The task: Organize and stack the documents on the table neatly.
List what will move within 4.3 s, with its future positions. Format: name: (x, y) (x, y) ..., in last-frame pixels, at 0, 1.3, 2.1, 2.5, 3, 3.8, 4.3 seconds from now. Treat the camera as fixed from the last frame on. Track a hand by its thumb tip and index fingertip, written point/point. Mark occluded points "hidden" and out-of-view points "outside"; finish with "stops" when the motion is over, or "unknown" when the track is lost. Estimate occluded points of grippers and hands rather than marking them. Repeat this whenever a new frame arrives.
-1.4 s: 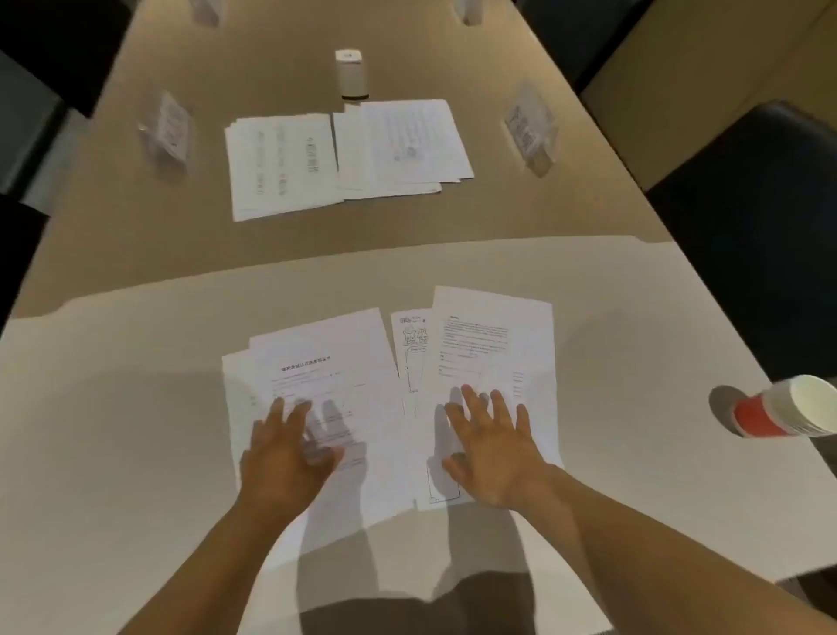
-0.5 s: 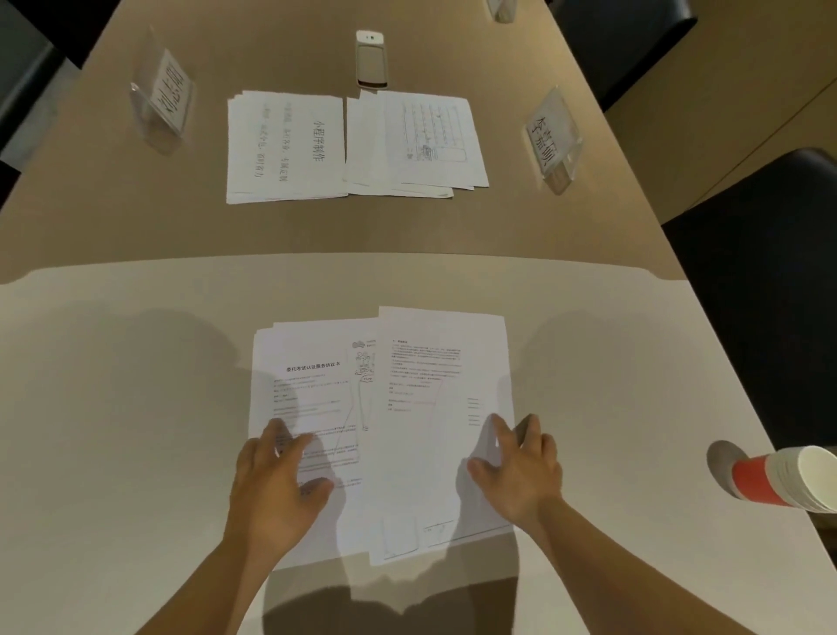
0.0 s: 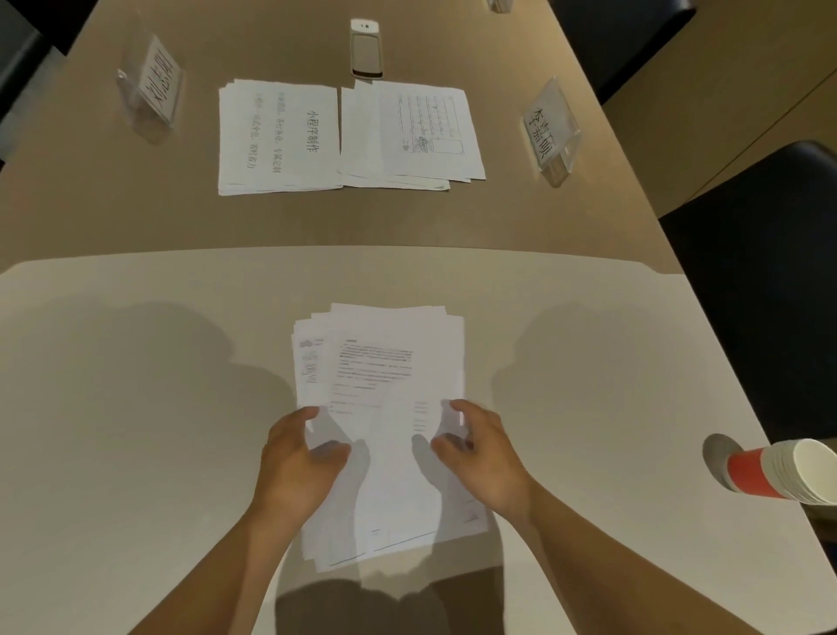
stack of printed text documents: (388, 432) (395, 368) (391, 309) (387, 299) (382, 335) outside outside
left hand: (338, 441)/(318, 407) (326, 376)/(334, 351) (317, 339)/(319, 313) (324, 335)/(313, 297) (314, 332)/(322, 297) outside outside
right hand: (428, 438)/(446, 403) (458, 397)/(456, 366) (452, 337)/(444, 322) (431, 342)/(438, 309) (464, 329)/(465, 305) outside unknown

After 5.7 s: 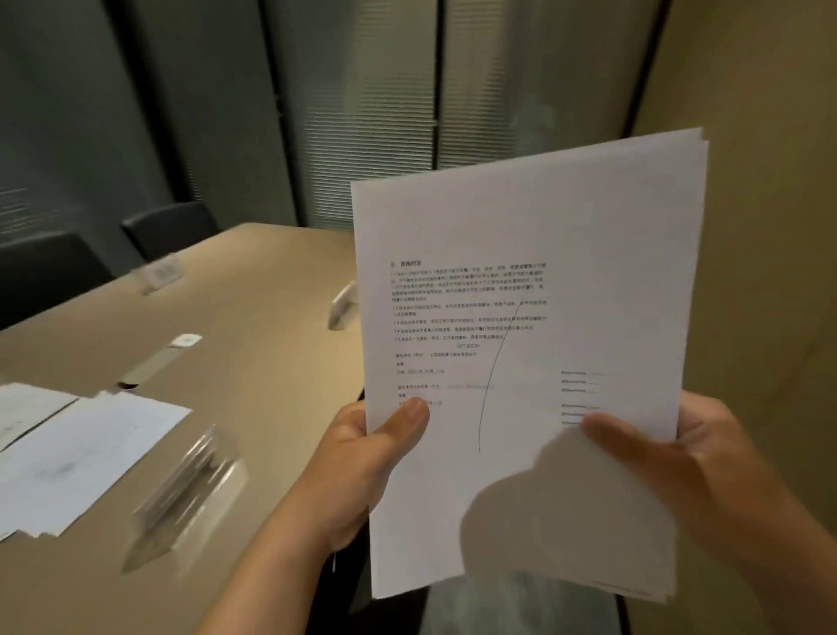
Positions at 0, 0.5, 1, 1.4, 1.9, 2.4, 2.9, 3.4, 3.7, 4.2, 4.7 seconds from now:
stack of printed text documents: (526, 373) (302, 268) (146, 296) (51, 366) (30, 485) (40, 499) (57, 485) (81, 456) (111, 442) (119, 441) (113, 445)
pile of sheets with a drawing: (81, 458) (81, 458) (93, 448) (103, 441) (114, 432) (107, 443) (80, 460) (102, 474) (114, 463) (119, 461) (114, 466)
pile of sheets with large Chinese characters: (24, 408) (24, 408) (24, 408) (24, 408) (24, 408) (24, 408) (24, 408) (24, 408) (24, 408) outside outside
left hand: (418, 407)/(450, 401) (260, 292)/(272, 295) (118, 321)/(117, 317) (10, 408)/(18, 401) outside outside (24, 517)/(15, 527) (52, 497)/(26, 486) (5, 478)/outside outside (13, 489)/(1, 477)
right hand: (598, 422)/(580, 403) (345, 275)/(339, 274) (180, 282)/(176, 284) (88, 335)/(85, 343) (122, 428)/(92, 420) (95, 450)/(74, 438) (78, 433)/(82, 427) (102, 431)/(104, 426) (135, 414)/(134, 405) (146, 413)/(141, 406) (126, 426)/(144, 408)

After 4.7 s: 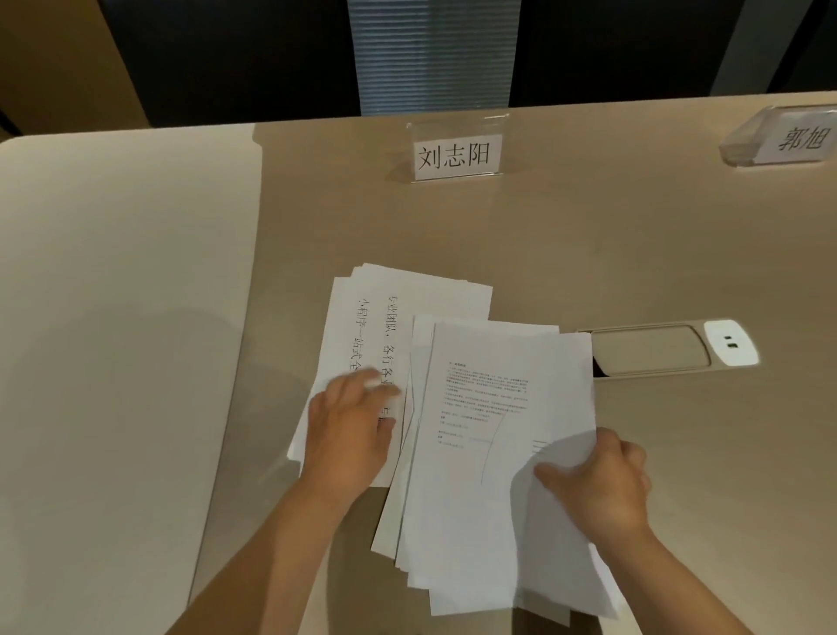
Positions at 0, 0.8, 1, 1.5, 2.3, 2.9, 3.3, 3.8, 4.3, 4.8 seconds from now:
stack of printed text documents: (504, 465) (459, 449) (461, 452) (458, 459) (497, 381) (478, 377) (471, 373) (485, 392) (488, 395) (476, 382)
pile of sheets with large Chinese characters: (383, 360) (454, 415) (455, 419) (457, 426) hidden hidden hidden hidden hidden hidden
left hand: (391, 417)/(397, 385) (390, 442)/(374, 398) (387, 451)/(376, 403) (390, 453)/(383, 406) (387, 405)/(379, 386) (404, 407)/(402, 379) (403, 418)/(367, 370) (410, 390)/(362, 351) (401, 398)/(362, 368) (396, 409)/(372, 367)
right hand: (538, 468)/(581, 448) (495, 423)/(516, 416) (507, 433)/(508, 421) (502, 444)/(501, 407) (547, 407)/(570, 373) (542, 404)/(539, 386) (548, 414)/(569, 355) (551, 393)/(603, 333) (571, 380)/(613, 326) (550, 402)/(572, 346)

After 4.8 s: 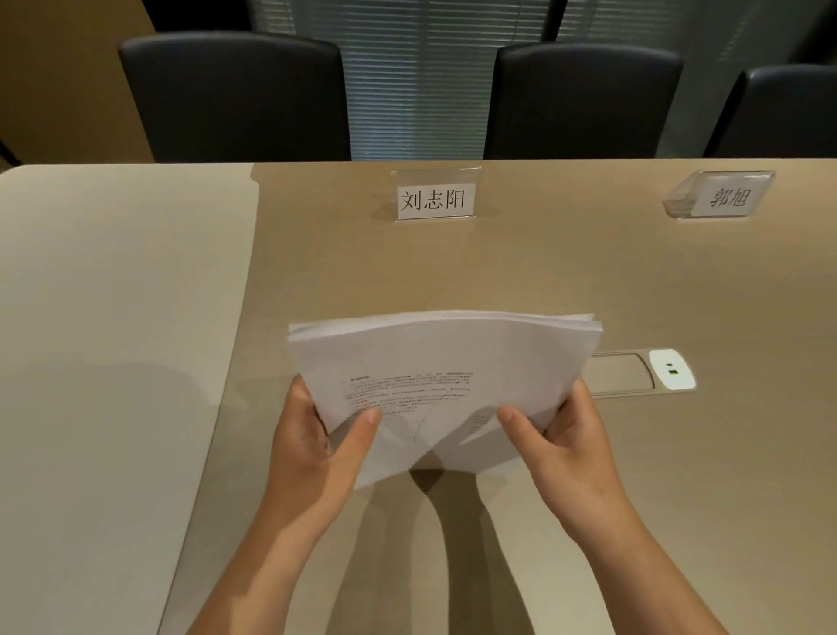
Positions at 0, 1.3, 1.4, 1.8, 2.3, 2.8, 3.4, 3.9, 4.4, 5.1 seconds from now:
stack of printed text documents: (441, 390) (434, 480) (452, 582) hidden hidden hidden hidden hidden hidden outside
left hand: (372, 414)/(353, 376) (277, 501)/(272, 431) (237, 567)/(235, 470) unknown
right hand: (503, 409)/(520, 361) (560, 582)/(529, 499) outside/(562, 597) unknown

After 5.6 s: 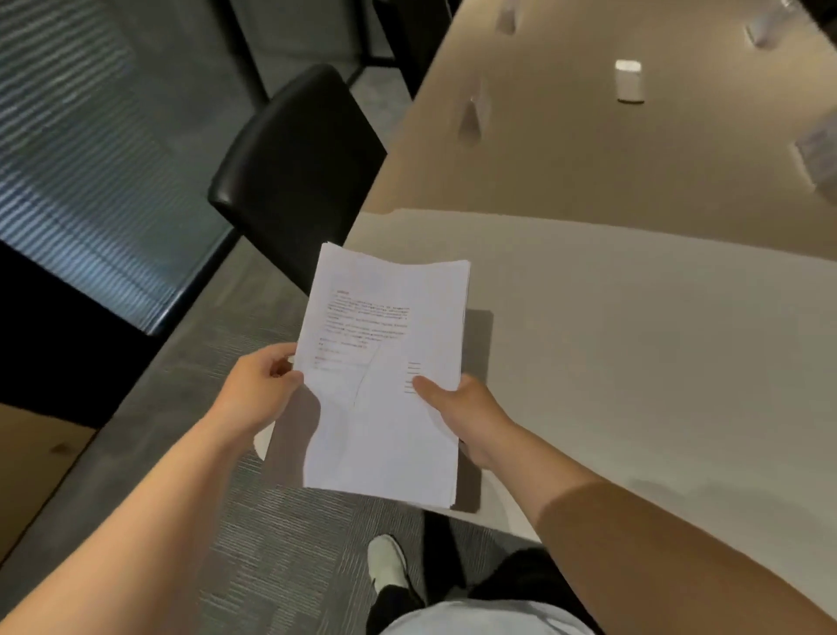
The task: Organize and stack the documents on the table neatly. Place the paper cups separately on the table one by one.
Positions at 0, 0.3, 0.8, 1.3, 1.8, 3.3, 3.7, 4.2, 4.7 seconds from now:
stack of printed text documents: (379, 373) (345, 387) (346, 386) (347, 386) (345, 368) stops
left hand: (294, 376)/(319, 350) (276, 369)/(294, 356) (282, 370)/(297, 370) (277, 377)/(289, 369) (490, 364)/(489, 377) outside outside outside unknown
right hand: (414, 378)/(414, 375) (396, 395)/(386, 395) (397, 402)/(394, 396) (423, 398)/(423, 396) (566, 381)/(557, 385) outside outside outside unknown

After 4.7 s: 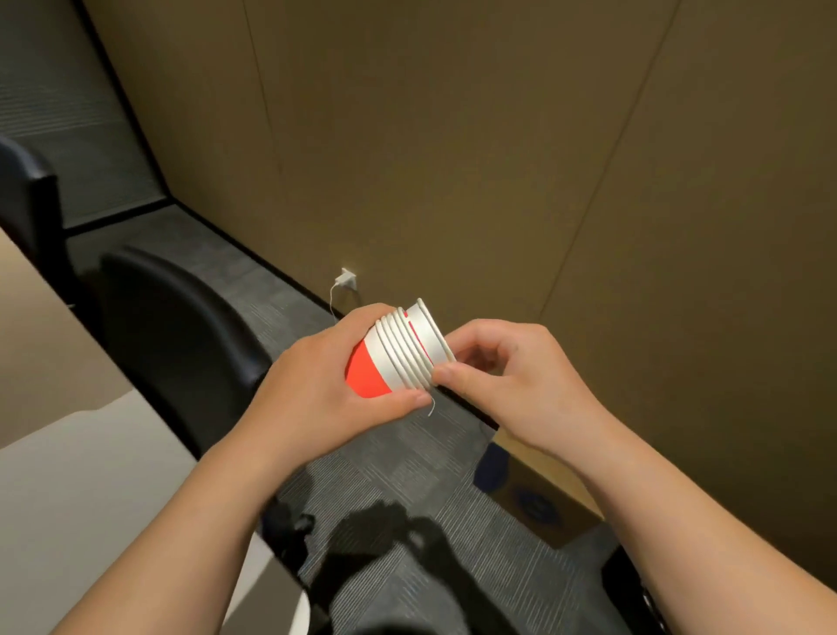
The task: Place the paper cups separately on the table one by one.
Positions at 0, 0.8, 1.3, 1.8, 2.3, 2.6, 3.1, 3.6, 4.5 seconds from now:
stack of red and white paper cups: (390, 355) (277, 85) (114, 115) outside outside outside outside outside outside
red and white paper cup: (429, 334) (293, 148) (104, 141) outside outside outside (2, 416) (2, 416) hidden
left hand: (433, 405)/(408, 310) (303, 168)/(277, 133) (147, 149)/(85, 122) outside (1, 273)/outside outside outside outside outside
right hand: (434, 370)/(430, 360) (300, 155)/(304, 142) (130, 120)/(123, 116) outside (13, 341)/(14, 353) outside outside outside outside

